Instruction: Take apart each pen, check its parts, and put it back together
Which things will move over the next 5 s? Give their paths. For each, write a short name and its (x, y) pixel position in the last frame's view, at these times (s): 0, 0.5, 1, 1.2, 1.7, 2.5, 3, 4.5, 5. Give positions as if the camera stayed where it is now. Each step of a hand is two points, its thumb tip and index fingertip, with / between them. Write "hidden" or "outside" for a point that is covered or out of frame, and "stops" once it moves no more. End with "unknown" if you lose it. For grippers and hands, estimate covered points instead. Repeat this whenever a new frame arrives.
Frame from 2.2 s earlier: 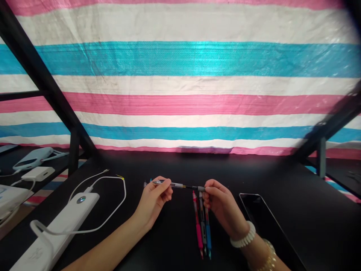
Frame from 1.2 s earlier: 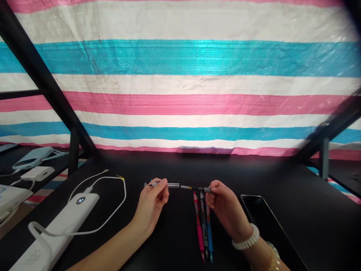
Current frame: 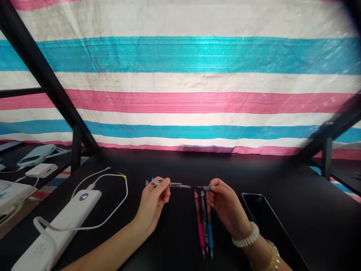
clear pen with gray grip: (182, 186) (181, 189) (181, 188) (179, 188) (178, 186) (179, 187) (179, 189) (167, 193) (169, 196)
left hand: (170, 179)/(165, 191) (175, 181)/(170, 193) (175, 181)/(170, 191) (173, 180)/(169, 190) (172, 180)/(168, 187) (172, 179)/(168, 187) (173, 180)/(169, 188) (167, 173)/(159, 162) (170, 175)/(164, 168)
right hand: (209, 186)/(213, 190) (198, 192)/(202, 190) (199, 190)/(200, 189) (199, 189)/(200, 197) (198, 191)/(197, 192) (197, 191)/(199, 189) (197, 192)/(198, 199) (195, 194)/(199, 214) (194, 197)/(199, 216)

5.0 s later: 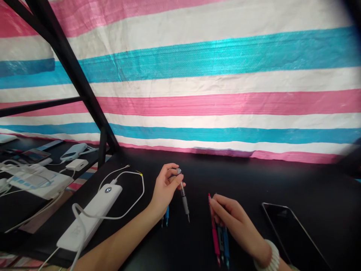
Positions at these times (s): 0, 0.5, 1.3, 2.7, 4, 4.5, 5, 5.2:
clear pen with gray grip: (183, 195) (180, 198) (174, 192) (181, 191) (181, 191) (181, 191) hidden hidden
pink pen: (214, 230) (214, 230) (214, 230) (215, 226) (202, 200) (200, 201) (199, 190) (198, 187)
left hand: (184, 175)/(179, 168) (184, 174)/(181, 168) (179, 169)/(174, 165) (211, 226)/(220, 226) (201, 203)/(198, 202) (202, 202)/(201, 205) (197, 190)/(191, 191) (195, 186)/(190, 189)
right hand: (209, 199)/(214, 219) (208, 200)/(213, 219) (208, 202)/(214, 220) (229, 183)/(229, 193) (221, 185)/(232, 205) (218, 187)/(229, 209) (221, 186)/(224, 196) (220, 187)/(219, 190)

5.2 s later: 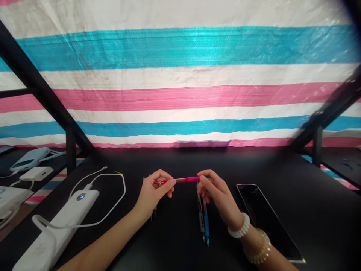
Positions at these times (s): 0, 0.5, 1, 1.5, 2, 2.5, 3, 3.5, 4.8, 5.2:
left hand: (175, 180)/(172, 184) (175, 180)/(172, 180) (174, 180)/(172, 178) (173, 179)/(170, 177) (173, 179)/(170, 178) (173, 179)/(169, 178) (174, 179)/(170, 178) (172, 178)/(169, 177) (166, 176)/(164, 178) (166, 176)/(164, 179)
right hand: (199, 177)/(199, 180) (199, 176)/(201, 190) (198, 175)/(200, 195) (199, 176)/(202, 191) (197, 178)/(201, 189) (200, 179)/(203, 179) (198, 174)/(197, 190) (199, 182)/(200, 181) (209, 179)/(212, 179) (208, 180)/(211, 180)

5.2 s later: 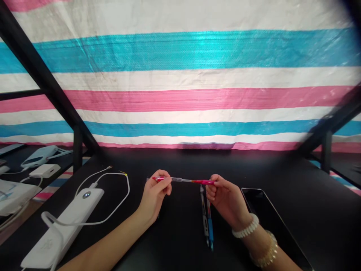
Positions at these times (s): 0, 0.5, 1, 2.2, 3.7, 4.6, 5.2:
pink pen: (185, 180) (182, 182) (182, 183) (179, 182) (175, 190) (172, 197) (162, 188)
left hand: (171, 177)/(169, 179) (175, 180)/(172, 181) (177, 182)/(173, 181) (175, 179)/(172, 179) (177, 177)/(171, 164) (177, 181)/(174, 167) (167, 171)/(163, 161)
right hand: (213, 183)/(216, 182) (202, 186)/(205, 184) (202, 179)/(202, 196) (196, 187)/(199, 195) (192, 192)/(199, 209) stops

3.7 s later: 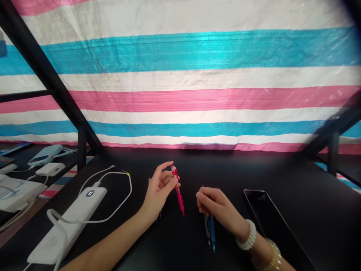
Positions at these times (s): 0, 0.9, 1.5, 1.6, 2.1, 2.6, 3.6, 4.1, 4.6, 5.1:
pink pen: (178, 190) (175, 197) (166, 188) (165, 183) (165, 192) (163, 207) stops
clear pen with gray grip: (206, 222) (206, 222) (206, 222) (206, 222) (206, 222) (206, 222) (195, 205) (188, 191) (190, 189) (188, 182)
left hand: (179, 178)/(173, 164) (179, 181)/(176, 167) (169, 171)/(165, 161) (166, 168)/(162, 159) (166, 178)/(168, 169) (165, 179)/(167, 169) (187, 201)/(196, 202) (185, 193)/(189, 188) (182, 191)/(184, 190) (182, 183)/(181, 183)
right hand: (194, 193)/(200, 209) (194, 193)/(200, 210) (194, 193)/(200, 209) (195, 193)/(200, 209) (202, 186)/(205, 200) (203, 186)/(205, 200) (201, 186)/(204, 200) (198, 188)/(201, 199) (205, 180)/(209, 194) (206, 181)/(208, 189)

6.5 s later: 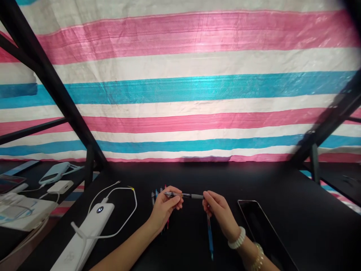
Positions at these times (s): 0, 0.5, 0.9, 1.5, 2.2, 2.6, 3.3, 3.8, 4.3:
left hand: (182, 197)/(181, 195) (180, 196)/(179, 194) (174, 193)/(174, 192) (171, 192)/(170, 192) (171, 192)/(170, 192) (172, 193)/(172, 193) (176, 195)/(176, 196) (180, 197)/(177, 197) (181, 198)/(178, 199)
right hand: (203, 193)/(206, 207) (203, 194)/(206, 203) (206, 194)/(209, 204) (210, 192)/(213, 203) (208, 193)/(212, 203) (209, 192)/(213, 203) (210, 192)/(213, 204) (198, 200)/(202, 205) (201, 197)/(199, 203)

